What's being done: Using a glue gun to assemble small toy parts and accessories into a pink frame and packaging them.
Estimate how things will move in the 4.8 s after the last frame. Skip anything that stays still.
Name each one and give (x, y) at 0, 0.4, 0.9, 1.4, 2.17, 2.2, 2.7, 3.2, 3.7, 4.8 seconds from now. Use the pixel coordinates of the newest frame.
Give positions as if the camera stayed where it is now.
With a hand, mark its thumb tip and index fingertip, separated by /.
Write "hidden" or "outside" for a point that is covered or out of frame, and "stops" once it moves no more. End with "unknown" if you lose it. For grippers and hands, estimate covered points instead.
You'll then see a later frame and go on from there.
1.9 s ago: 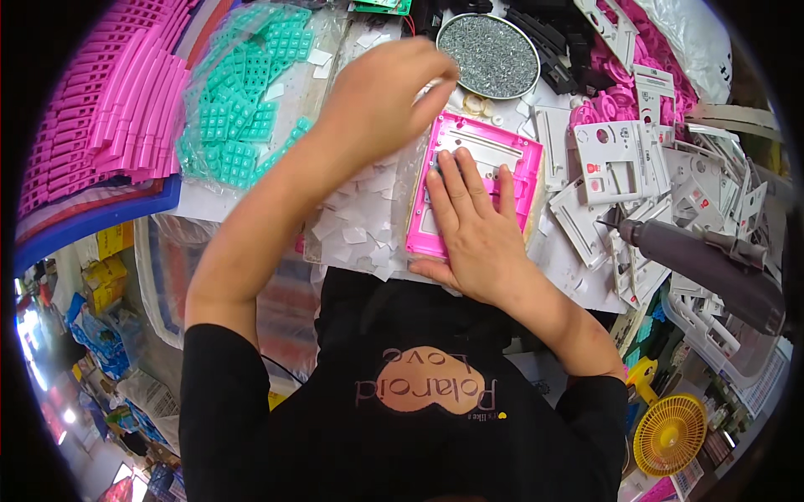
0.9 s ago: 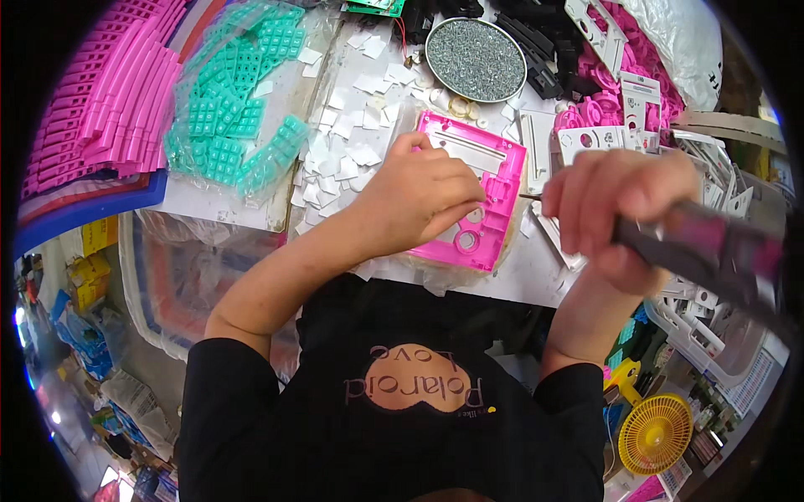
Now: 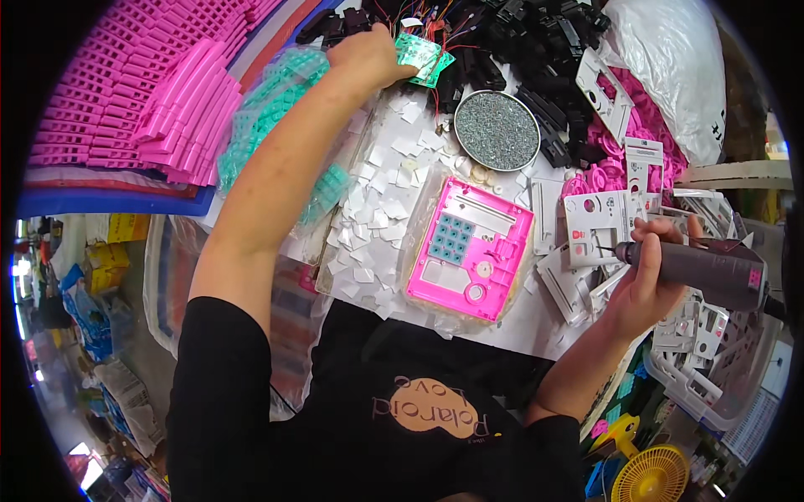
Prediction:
dark gray electric screwdriver: (697, 269) (708, 253) (684, 265) stops
brown-backed circuit board with wires: (416, 53) (431, 74) (477, 155) (409, 219) (399, 222) (403, 226) (420, 280) (447, 282) (462, 239) (477, 250)
left hand: (406, 67)/(374, 39) outside (461, 239)/(476, 230) (416, 240)/(426, 211) (386, 232)/(416, 212) (386, 234)/(417, 215) (407, 291)/(422, 272) (422, 328)/(439, 301) (396, 342)/(417, 300) (414, 259)/(415, 249)
right hand: (651, 237)/(688, 214) (661, 236)/(710, 229) (501, 186)/(480, 150) (463, 225)/(460, 226) (432, 252)/(420, 223) (432, 258)/(420, 227) (476, 328)/(475, 321) (467, 280)/(471, 262) (476, 232)/(481, 216) (488, 242)/(490, 228)

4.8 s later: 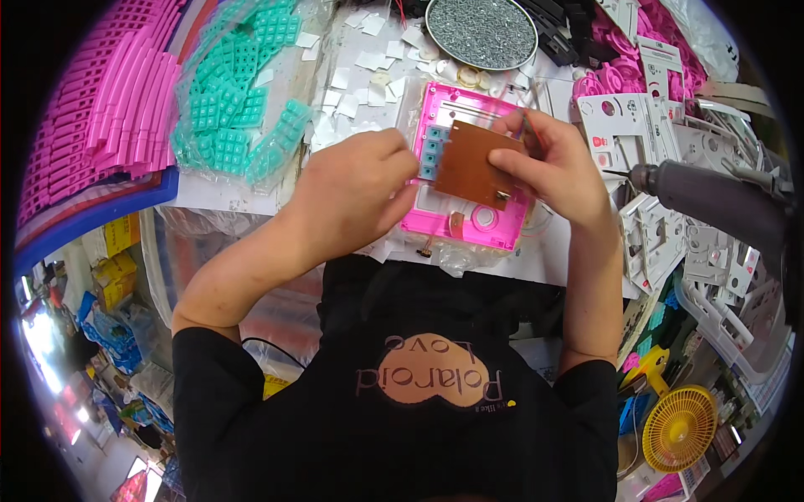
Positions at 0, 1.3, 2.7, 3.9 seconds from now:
dark gray electric screwdriver: (719, 201) (719, 201) (688, 257) (636, 143)
brown-backed circuit board with wires: (477, 164) (448, 159) hidden (449, 155)
left hand: (404, 187)/(403, 175) (420, 157)/(425, 145) (484, 186)/(491, 177) (492, 15)/(475, 19)
right hand: (493, 155)/(493, 139) (475, 231)/(473, 171) (639, 280)/(650, 191) (528, 120)/(536, 89)

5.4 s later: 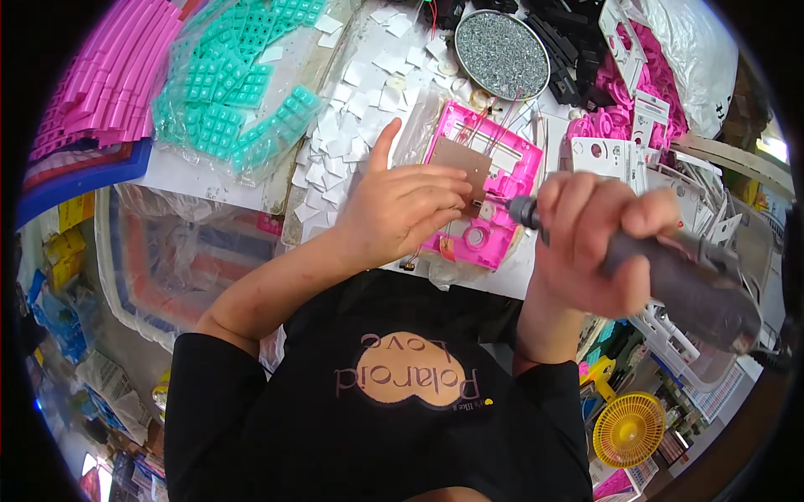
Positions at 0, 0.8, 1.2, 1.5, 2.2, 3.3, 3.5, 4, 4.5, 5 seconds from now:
dark gray electric screwdriver: (653, 264) (605, 270) (583, 287) (610, 279) (595, 194) (671, 151) stops
left hand: (452, 214)/(450, 208) (398, 193)/(375, 206) (426, 209)/(428, 203) (433, 210)/(444, 200) (431, 220)/(431, 199) (413, 147)/(410, 132) (432, 241)/(427, 238) (434, 226)/(424, 241) (438, 215)/(430, 234) (445, 214)/(435, 229)
right hand: (630, 283)/(638, 212) (519, 252)/(546, 217) (469, 249)/(499, 226) (558, 302)/(570, 231) (502, 161)/(511, 131) (463, 259)/(471, 248) (457, 250)/(464, 243) (452, 248)/(461, 244) (446, 234)/(447, 216) (453, 230)/(453, 210)

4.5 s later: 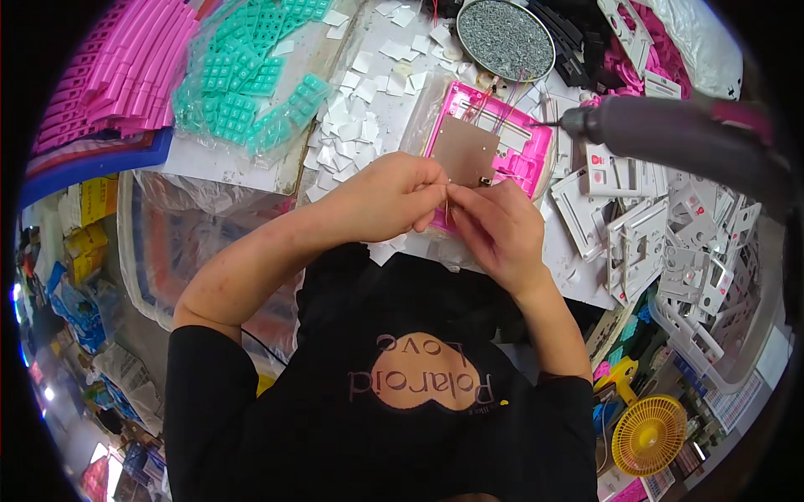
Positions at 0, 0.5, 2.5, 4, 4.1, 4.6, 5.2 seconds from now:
left hand: (447, 192)/(440, 212) (454, 191)/(444, 207) (450, 199)/(446, 193) (430, 191)/(433, 185) (429, 191)/(434, 185) (437, 187)/(451, 173) (397, 123)/(403, 91)

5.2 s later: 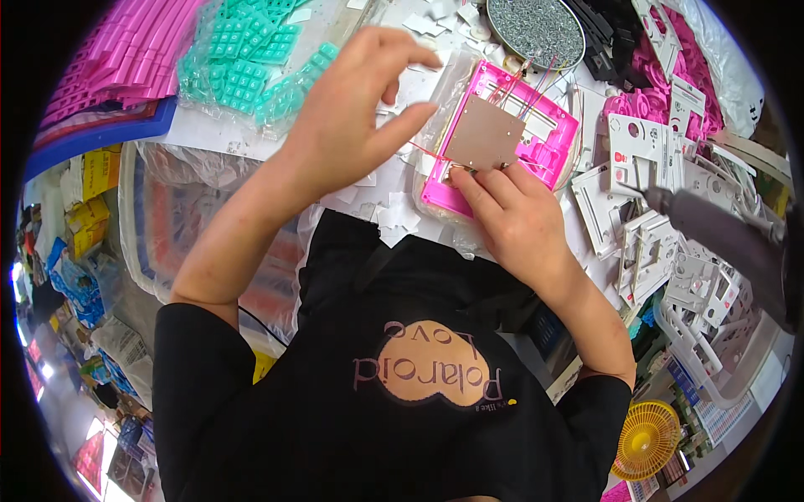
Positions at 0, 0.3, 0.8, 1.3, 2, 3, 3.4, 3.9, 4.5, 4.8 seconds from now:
left hand: (422, 98)/(432, 65) (399, 147)/(408, 124) (407, 150)/(404, 142) (489, 181)/(508, 119) (426, 219)/(463, 181) (419, 205)/(454, 185) (451, 247)/(494, 224) (467, 258)/(508, 231) (466, 191)/(491, 166) (499, 111)/(496, 94)
right hand: (480, 207)/(461, 171) (485, 216)/(468, 170) (489, 219)/(460, 173) (521, 214)/(518, 175) (536, 173)/(537, 157) (507, 253)/(506, 246) (513, 240)/(516, 230) (515, 233)/(513, 232) (530, 100)/(533, 110) (502, 155)/(506, 137)

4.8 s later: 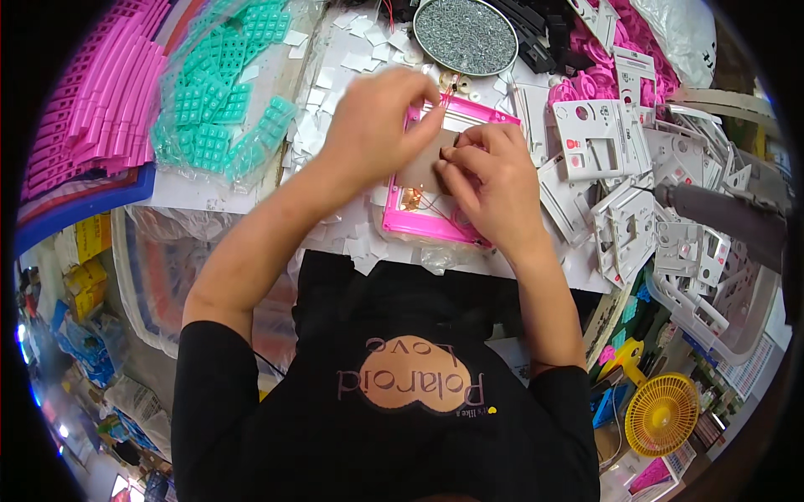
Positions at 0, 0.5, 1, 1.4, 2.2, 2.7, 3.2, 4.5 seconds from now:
left hand: (438, 128)/(434, 112) (423, 102)/(423, 93) (468, 115)/(470, 102) (466, 128)/(458, 125) (455, 135)/(460, 128) (460, 130)/(464, 123) (455, 132)/(467, 119) (436, 101)/(429, 86)
right hand: (450, 169)/(451, 151) (474, 90)/(459, 67) (483, 140)/(488, 141) (470, 170)/(472, 166) (494, 168)/(486, 151) (478, 152)/(483, 143) (485, 177)/(479, 157) (482, 183)/(476, 161)

